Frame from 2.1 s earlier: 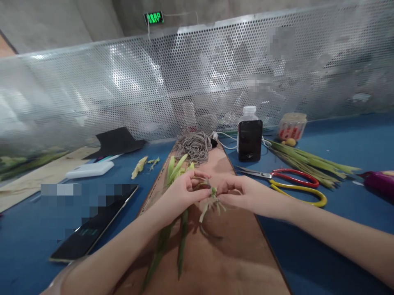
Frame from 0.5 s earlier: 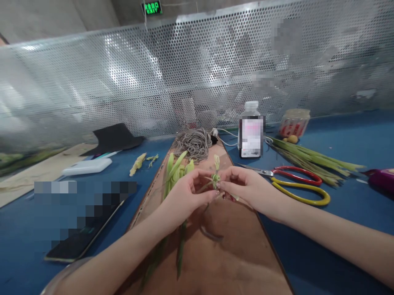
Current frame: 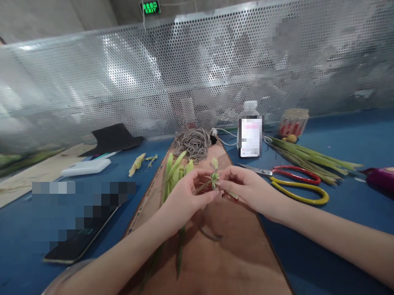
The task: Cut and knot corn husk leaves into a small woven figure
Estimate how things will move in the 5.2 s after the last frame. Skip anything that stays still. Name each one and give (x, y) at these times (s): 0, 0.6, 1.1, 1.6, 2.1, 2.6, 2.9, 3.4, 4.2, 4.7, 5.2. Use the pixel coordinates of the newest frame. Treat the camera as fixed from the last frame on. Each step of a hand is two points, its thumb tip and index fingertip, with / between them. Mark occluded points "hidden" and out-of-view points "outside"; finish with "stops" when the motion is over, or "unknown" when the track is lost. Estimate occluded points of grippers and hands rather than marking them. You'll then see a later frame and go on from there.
small knotted corn husk figure: (215, 178) (220, 174) (220, 174) (222, 187) (223, 191) (222, 193) (223, 193) (222, 193) (219, 188) (217, 175) (218, 178)
left hand: (218, 191)/(215, 176) (214, 182)/(207, 167) (211, 183)/(206, 167) (212, 186)/(204, 162) (214, 189)/(199, 158) (215, 190)/(206, 169) (217, 192)/(208, 171) (217, 193)/(209, 172) (217, 182)/(216, 184) (211, 176)/(213, 175) (216, 182)/(209, 172)
right hand: (217, 182)/(221, 186) (219, 179)/(221, 180) (220, 178)/(221, 179) (221, 188)/(216, 183) (223, 189)/(221, 190) (225, 190)/(221, 191) (223, 194)/(221, 192) (224, 194)/(222, 194) (226, 188)/(215, 183) (222, 172)/(222, 186) (221, 183)/(217, 188)

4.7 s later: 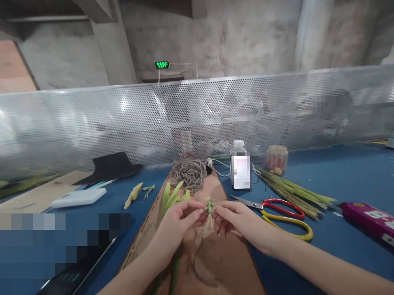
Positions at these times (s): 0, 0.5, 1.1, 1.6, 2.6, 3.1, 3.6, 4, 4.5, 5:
small knotted corn husk figure: (210, 209) (210, 212) (209, 213) (210, 213) (210, 212) (212, 212) (212, 214) (208, 217) (209, 220) (208, 223)
left hand: (205, 210)/(206, 209) (209, 216)/(203, 206) (211, 220)/(208, 210) (209, 217)/(209, 213) (208, 214)/(208, 215) (212, 219)/(211, 217) (211, 218)/(210, 215) (204, 214)/(206, 214) stops
right hand: (214, 206)/(214, 220) (213, 217)/(210, 222) (212, 215)/(211, 218) (212, 214)/(212, 216) (213, 215)/(212, 214) (213, 211)/(213, 215) (215, 208)/(214, 214) (213, 214)/(210, 217) stops

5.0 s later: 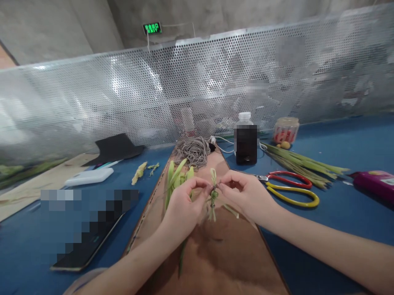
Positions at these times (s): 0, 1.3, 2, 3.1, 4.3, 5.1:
small knotted corn husk figure: (214, 194) (216, 195) (216, 204) (214, 208) (216, 201) (218, 201)
left hand: (211, 187)/(212, 188) (214, 187)/(210, 186) (213, 186)/(204, 176) (214, 190)/(215, 190) (212, 186)/(212, 188) (213, 188)/(216, 192)

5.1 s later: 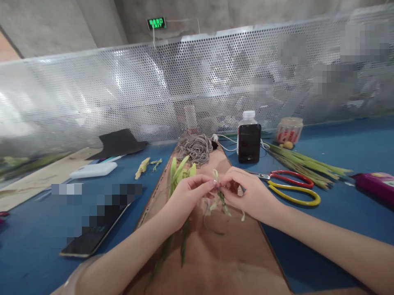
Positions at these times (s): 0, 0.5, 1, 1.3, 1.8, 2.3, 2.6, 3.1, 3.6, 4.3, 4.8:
small knotted corn husk figure: (222, 197) (222, 201) (216, 205) (213, 206) (227, 207) (230, 202) (227, 203) (224, 205) (225, 208) (220, 186) (222, 186)
left hand: (216, 184)/(220, 188) (218, 187)/(220, 186) (217, 189)/(217, 193) (217, 193)/(217, 197) (218, 192)/(220, 196) (218, 192)/(219, 189) (217, 191)/(219, 191) (219, 189)/(220, 192) (218, 190)/(220, 193) (211, 179)/(213, 183) (210, 180)/(211, 182)
right hand: (224, 187)/(223, 190) (224, 188)/(225, 189) (223, 190)/(224, 193) (222, 195)/(224, 196) (224, 193)/(221, 198) (229, 189)/(224, 196) (226, 188)/(222, 195) (226, 192)/(216, 195) (226, 195)/(218, 197) (226, 178)/(222, 182) (226, 176)/(227, 181)

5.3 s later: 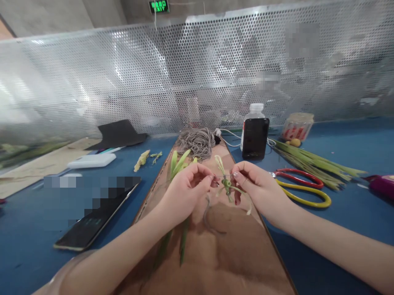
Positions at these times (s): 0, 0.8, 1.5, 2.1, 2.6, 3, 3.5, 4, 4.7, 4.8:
small knotted corn husk figure: (227, 184) (227, 191) (222, 194) (223, 196) (225, 191) (223, 194) (223, 192) (221, 187) (207, 185) (199, 182)
scissors with red and yellow handles: (286, 180) (286, 180) (286, 180) (286, 180) (286, 180) (286, 180) (286, 180) (284, 176) (281, 169) (262, 176)
left hand: (212, 177)/(212, 179) (221, 185)/(226, 182) (218, 187)/(225, 187) (215, 189)/(221, 190) (222, 179)/(227, 183) (226, 180)/(230, 185) (226, 182)/(225, 188) (220, 177)/(217, 182) (206, 168)/(202, 170) (204, 168)/(201, 170)
right hand: (232, 172)/(235, 180) (231, 177)/(231, 182) (229, 190)/(231, 196) (235, 193)/(238, 202) (230, 184)/(226, 184) (232, 187)/(227, 183) (238, 179)/(231, 177) unknown

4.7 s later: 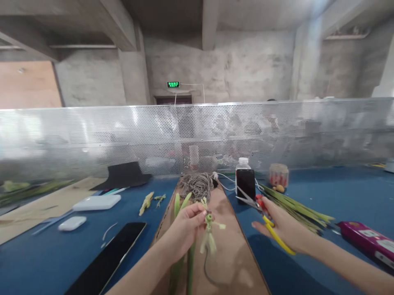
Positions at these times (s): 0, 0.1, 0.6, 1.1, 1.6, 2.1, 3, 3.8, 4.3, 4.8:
small knotted corn husk figure: (209, 225) (203, 223) (213, 236) (218, 245) (218, 245) (218, 247) (218, 250) (216, 250) (215, 246) (211, 270)
scissors with red and yellow handles: (262, 212) (249, 219) (237, 227) (236, 234) (236, 233) (237, 235) (237, 236) (236, 235) (236, 237) (234, 256)
left hand: (208, 212)/(205, 214) (207, 212)/(204, 213) (214, 223)/(216, 222) (219, 231)/(219, 230) (218, 230)/(219, 229) (218, 232)/(218, 229) (218, 234)/(216, 232) (217, 233)/(217, 232) (208, 214)/(211, 209) (214, 250)/(219, 250)
right hand: (255, 220)/(257, 211) (244, 226)/(246, 215) (235, 231)/(236, 222) (235, 237)/(239, 229) (237, 235)/(240, 227) (236, 236)/(240, 229) (237, 236)/(242, 230) (237, 235)/(242, 230) (242, 239)/(242, 234) (240, 258)/(236, 248)

